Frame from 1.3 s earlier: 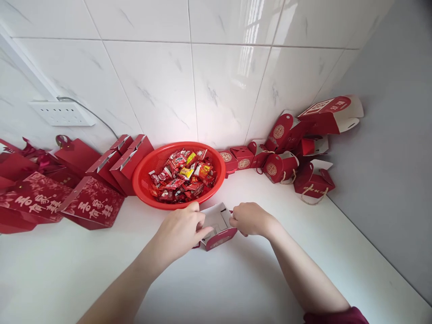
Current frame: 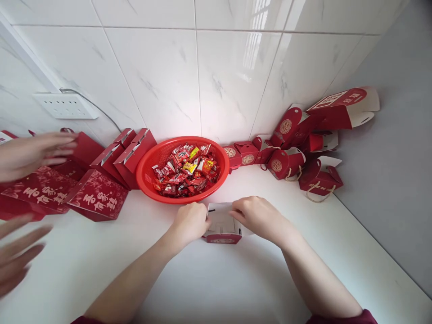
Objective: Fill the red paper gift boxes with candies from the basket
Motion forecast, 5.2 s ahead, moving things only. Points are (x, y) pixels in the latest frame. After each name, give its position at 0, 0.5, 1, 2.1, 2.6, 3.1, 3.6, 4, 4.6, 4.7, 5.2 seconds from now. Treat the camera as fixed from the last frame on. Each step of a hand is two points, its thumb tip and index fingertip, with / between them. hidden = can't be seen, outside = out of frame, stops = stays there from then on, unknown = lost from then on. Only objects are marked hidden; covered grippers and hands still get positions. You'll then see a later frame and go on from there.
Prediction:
red paper gift box with red cord handles: (223, 224) (222, 225) (222, 224) (232, 224) (224, 211) (221, 222) (197, 230) stops
left hand: (207, 216)/(204, 224) (207, 219)/(203, 226) (210, 215)/(205, 220) (232, 245)/(223, 250) (226, 234)/(221, 241) (221, 244)/(222, 244) (170, 182)/(177, 182) (169, 183)/(176, 182) (170, 183)/(175, 187) (170, 183)/(175, 187) (172, 176)/(176, 178)
right hand: (234, 210)/(237, 216) (232, 208)/(225, 202) (230, 203)/(227, 194) (230, 205)/(236, 215) (235, 229)/(240, 239) (234, 230)/(235, 240) (211, 175)/(206, 180) (190, 201)/(185, 185) (191, 183)/(191, 185) (190, 195)/(189, 189) (191, 169)/(191, 172)

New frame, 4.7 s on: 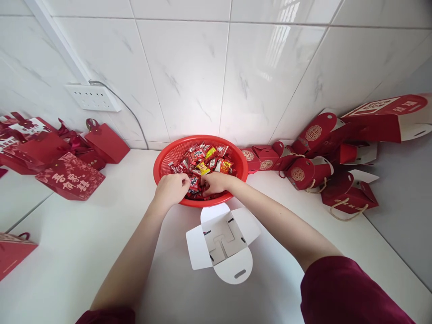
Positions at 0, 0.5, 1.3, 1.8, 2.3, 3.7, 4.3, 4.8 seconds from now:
dark red wrapped candy: hidden (211, 169) (231, 196) (228, 248) stops
red and white square candy packet: hidden hidden hidden hidden hidden (224, 191) (221, 192) (239, 197)
left hand: (187, 182)/(190, 186) (189, 175)/(192, 176) (214, 189)/(215, 179) (182, 171)/(184, 170) (185, 175)/(186, 175) (218, 187)/(225, 193) (214, 181)/(220, 200) (208, 199)/(197, 215)
right hand: (204, 195)/(203, 188) (209, 169)/(208, 172) (230, 205)/(228, 194) (225, 232)/(223, 240) (196, 177)/(198, 174) (237, 193)/(234, 188) (242, 188)/(234, 176) (238, 198)/(237, 186)

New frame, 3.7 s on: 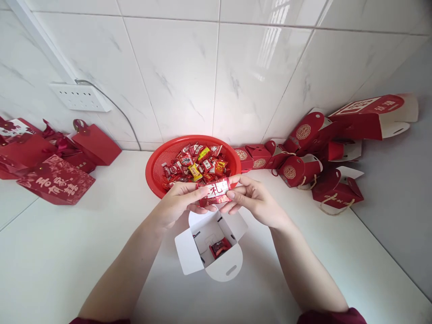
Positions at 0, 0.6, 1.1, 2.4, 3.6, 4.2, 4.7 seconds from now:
red paper gift box with red cord handles: (213, 239) (213, 239) (213, 239) (238, 256) (245, 234) (238, 232) (234, 232)
red and white square candy packet: (216, 191) (213, 193) (231, 197) hidden hidden (226, 240) (226, 240)
left hand: (210, 188)/(217, 193) (205, 182)/(212, 200) (201, 200)/(190, 216) (226, 243)/(213, 264) (229, 237)/(238, 232) (220, 235)/(217, 245) (216, 238)/(222, 243)
right hand: (228, 193)/(225, 188) (233, 188)/(225, 176) (229, 198)/(229, 186) unknown

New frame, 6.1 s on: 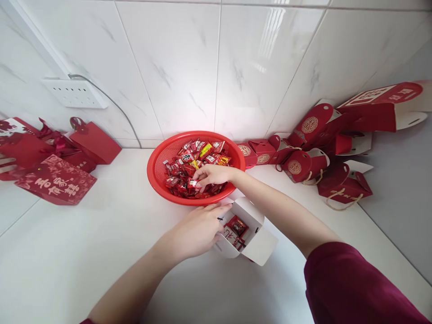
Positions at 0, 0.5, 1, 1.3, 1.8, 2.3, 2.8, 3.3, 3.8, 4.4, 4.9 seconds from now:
red paper gift box with red cord handles: (240, 229) (239, 233) (239, 233) (239, 233) (239, 233) (238, 231) (245, 235) (239, 231) (236, 229) (232, 233) (219, 237)
small bright red wrapped candy: (196, 184) (228, 187) (238, 194) (236, 196) (241, 210) (238, 232) (238, 232) hidden hidden hidden hidden
left hand: (223, 236)/(218, 244) (231, 210)/(218, 218) (230, 192)/(234, 199) (233, 192)/(233, 203) (240, 212)/(235, 220) unknown
right hand: (197, 187)/(193, 186) (232, 186)/(222, 182) (251, 199)/(238, 189) (252, 204)/(240, 191) (246, 220)/(238, 211) (267, 206)/(260, 206) (276, 265)/(274, 263) (257, 266)/(251, 230) (252, 235)/(254, 210) (247, 245)/(238, 233) (228, 295)/(222, 254)

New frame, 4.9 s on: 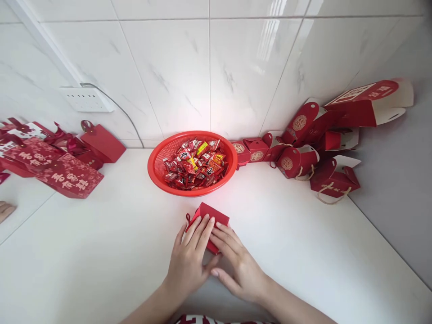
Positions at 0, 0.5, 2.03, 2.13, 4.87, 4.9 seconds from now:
red paper gift box with red cord handles: (210, 225) (136, 195) (133, 145) stops
red paper gift box with beige rope handles: (334, 178) (334, 178) (334, 178) (334, 178) (222, 223) (222, 222)
left hand: (216, 251)/(215, 221) (136, 203)/(136, 187) (138, 132)/(125, 124) (136, 124)/(125, 116) (219, 225)/(220, 223) (218, 225)/(221, 222)
right hand: (214, 271)/(209, 236) (225, 253)/(217, 236) (221, 234)/(213, 232) (221, 235)/(213, 233) unknown

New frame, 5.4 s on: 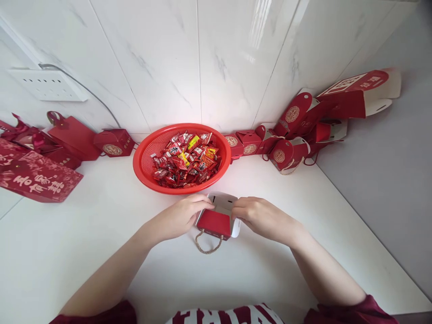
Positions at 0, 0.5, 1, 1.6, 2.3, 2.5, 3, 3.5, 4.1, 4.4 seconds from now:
red paper gift box with beige rope handles: (216, 219) (217, 218) (220, 215) (225, 226) (230, 225) (229, 225) (223, 220) (217, 215) stops
left hand: (198, 210)/(218, 212) (203, 215)/(212, 221) (219, 236)/(215, 237) (227, 252)/(219, 247) (231, 246)/(224, 238) (230, 245)/(227, 212) (222, 240)/(220, 198) (215, 237)/(213, 202) (217, 244)/(216, 207) (218, 243)/(217, 207)
right hand: (241, 213)/(239, 224) (239, 209)/(237, 220) (239, 214)/(237, 222) (227, 248)/(239, 250) (235, 205)/(232, 207) (232, 200)/(228, 205) (232, 202)/(228, 211) (234, 187)/(230, 195) (199, 172)/(195, 177) (192, 160)/(189, 164)

